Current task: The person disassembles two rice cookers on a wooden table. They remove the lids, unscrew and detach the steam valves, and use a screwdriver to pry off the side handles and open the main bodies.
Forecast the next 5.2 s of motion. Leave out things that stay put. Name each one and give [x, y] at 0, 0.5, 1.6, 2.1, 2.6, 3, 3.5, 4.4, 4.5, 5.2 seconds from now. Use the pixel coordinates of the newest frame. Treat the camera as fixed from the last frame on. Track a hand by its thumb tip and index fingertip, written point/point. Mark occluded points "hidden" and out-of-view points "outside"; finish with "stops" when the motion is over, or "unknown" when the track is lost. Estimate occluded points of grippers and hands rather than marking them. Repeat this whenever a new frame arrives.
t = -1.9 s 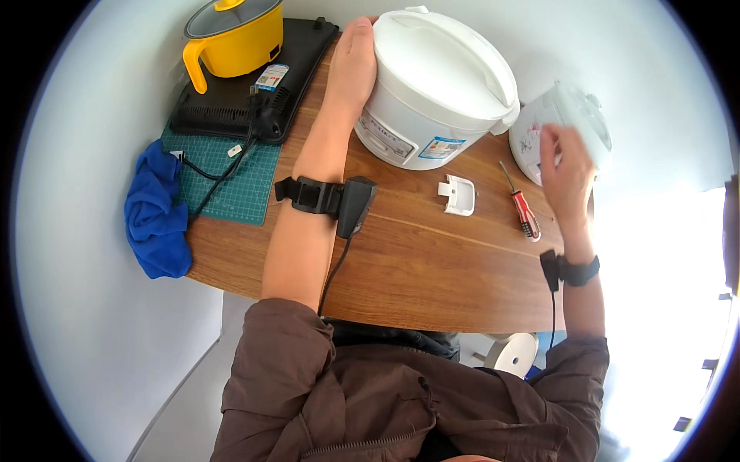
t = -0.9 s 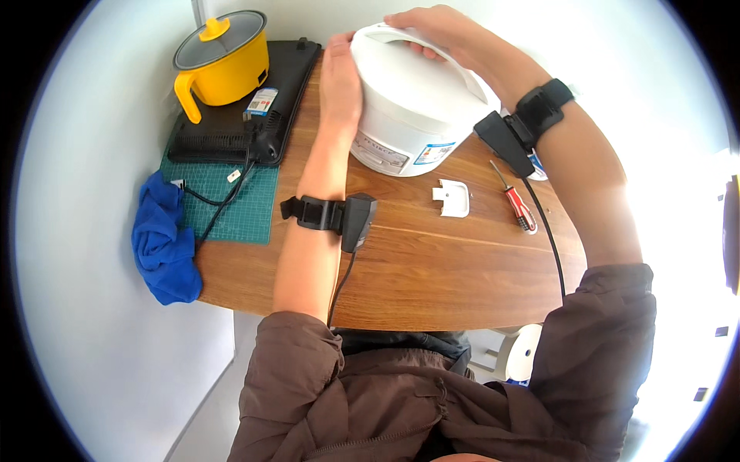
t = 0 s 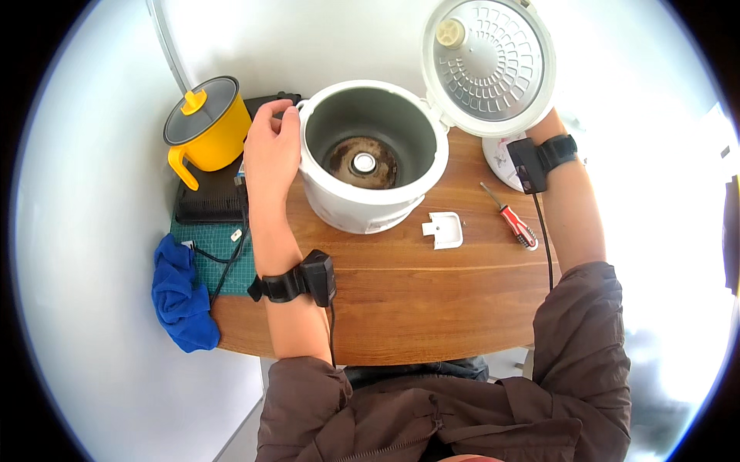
large white rice cooker with hinged lid: [384, 141] [387, 150] [390, 166] [378, 171] [373, 172] [374, 166] [373, 166] [375, 182] stops
left hand: [292, 111]/[289, 105] [303, 124]/[300, 112] [298, 160]/[296, 154] [299, 118]/[285, 93] [296, 100]/[284, 76] [277, 62]/[290, 51] [289, 64]/[299, 55] [290, 67]/[298, 54] [286, 67]/[295, 55] [299, 69]/[312, 60]
right hand: [535, 28]/[496, 17] [495, 9]/[457, 10] [488, 57]/[489, 39] [465, 45]/[455, 31] [438, 35]/[425, 27] [474, 29]/[433, 25] [486, 38]/[438, 32] [493, 46]/[443, 32] [490, 44]/[441, 33] [477, 39]/[438, 33]

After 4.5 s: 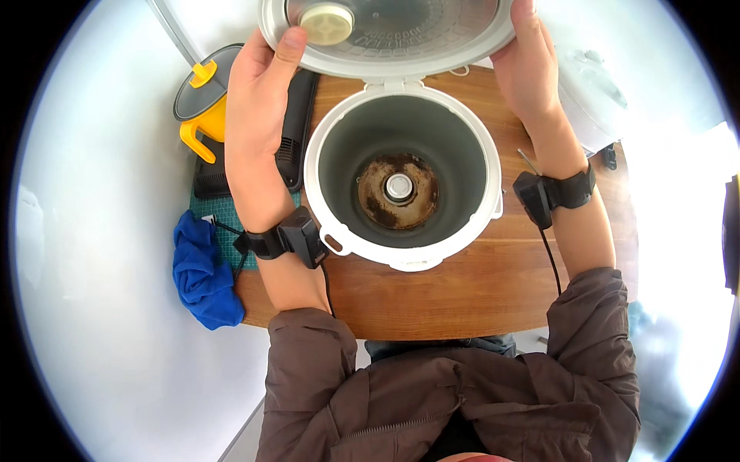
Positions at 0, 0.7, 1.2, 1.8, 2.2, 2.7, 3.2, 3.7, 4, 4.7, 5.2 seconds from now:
left hand: [291, 29]/[303, 17] [307, 31]/[323, 21] [310, 37]/[322, 24] [290, 29]/[318, 25] [288, 23]/[309, 15] [308, 26]/[309, 14] [326, 34]/[322, 12] [329, 28]/[322, 11] [294, 24]/[315, 12] [257, 19]/[292, 4] [264, 18]/[294, 1]
right hand: outside outside [505, 9]/[455, 9] [532, 48]/[492, 34] [538, 82]/[518, 70] [521, 86]/[513, 62] [528, 32]/[494, 18] [529, 27]/[488, 14] [527, 27]/[487, 14] [535, 67]/[535, 44] [548, 202]/[557, 192]

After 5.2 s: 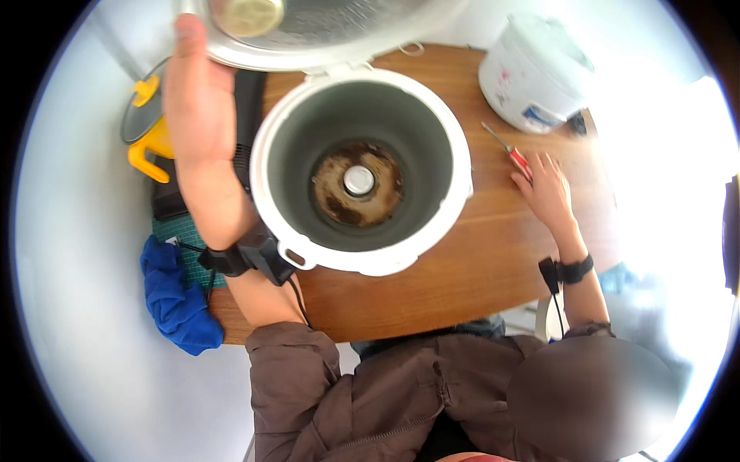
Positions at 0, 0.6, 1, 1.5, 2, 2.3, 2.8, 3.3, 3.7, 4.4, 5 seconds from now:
large white rice cooker with hinged lid: [358, 148] [345, 128] [345, 128] [344, 134] [343, 135] [343, 136] [350, 138] [348, 133] [348, 132] [357, 130] [349, 132]
red and white screwdriver: [517, 159] [594, 65] outside outside hidden hidden hidden [582, 1] hidden hidden hidden
right hand: [519, 173]/[527, 162] [616, 119]/[651, 88] [614, 59]/[638, 8] [537, 130]/[598, 74] unknown

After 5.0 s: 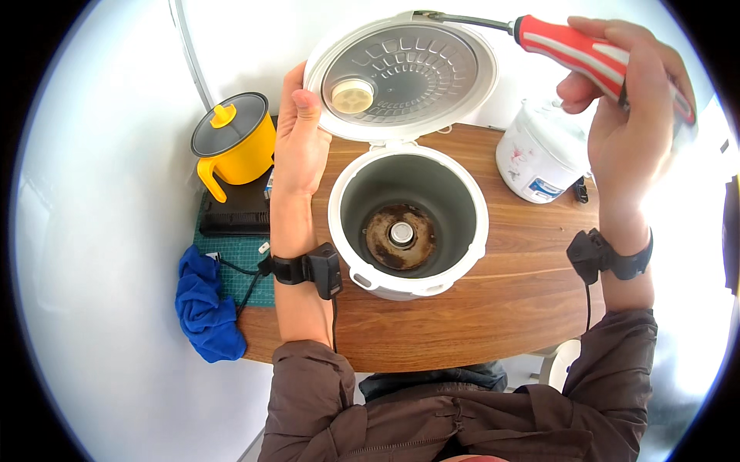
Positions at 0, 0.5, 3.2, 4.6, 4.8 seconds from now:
red and white screwdriver: [567, 49] [569, 24] hidden [544, 90] [541, 98]

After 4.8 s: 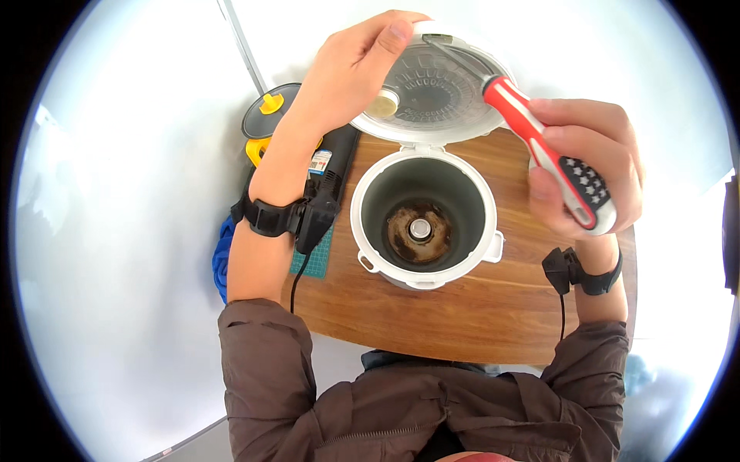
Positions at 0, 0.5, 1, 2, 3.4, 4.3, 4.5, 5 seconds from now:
large white rice cooker with hinged lid: [424, 191] [433, 192] [435, 191] [422, 196] [430, 185] [435, 183] [435, 184] [442, 181]
red and white screwdriver: [526, 125] [545, 108] [541, 73] [559, 171] [532, 190] [513, 218] stops
left hand: [410, 26]/[422, 30] [407, 29]/[430, 32] [405, 29]/[429, 34] [376, 0]/[397, 17] [365, 13]/[385, 19] [372, 16]/[386, 23] [371, 20]/[388, 25] [380, 42]/[381, 38]
right hand: [526, 160]/[550, 132] [588, 130]/[582, 102] [609, 86]/[581, 65] [598, 171]/[583, 163] [545, 141]/[525, 148] [489, 187]/[502, 191] [488, 190]/[501, 187] [490, 194]/[508, 185]

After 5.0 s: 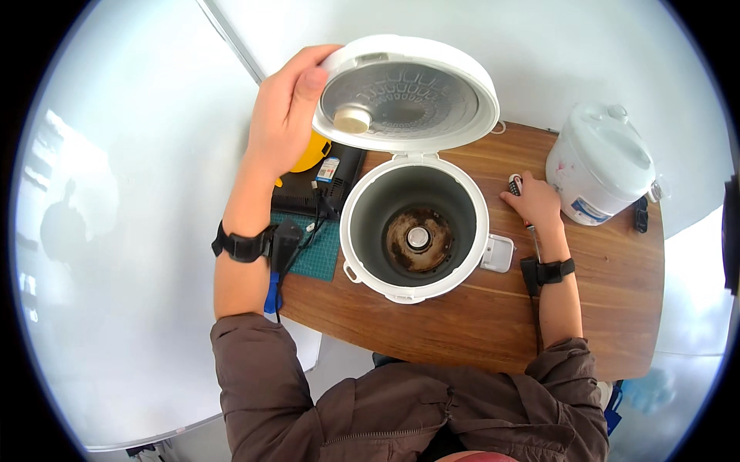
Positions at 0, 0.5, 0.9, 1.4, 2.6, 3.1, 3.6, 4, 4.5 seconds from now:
large white rice cooker with hinged lid: [413, 196] [415, 220] [410, 226] [406, 228] [398, 230] [401, 239] [396, 233] [400, 222] [403, 221]
red and white screwdriver: [528, 219] [524, 216] [527, 214] [529, 214] [513, 228] stops
left hand: [323, 66]/[341, 53] [364, 259]/[351, 201] [372, 272]/[358, 232] [378, 276]/[367, 247] [382, 282]/[364, 243] [374, 262]/[360, 226] [324, 117]/[339, 73] [321, 85]/[341, 37] [333, 75]/[347, 38]
right hand: [504, 196]/[524, 186] [504, 199]/[523, 184] [505, 198]/[525, 181] [507, 199]/[525, 182] [462, 279]/[458, 234] [460, 261]/[460, 220] [466, 125]/[448, 69] [478, 87]/[442, 38] [471, 75]/[442, 37]

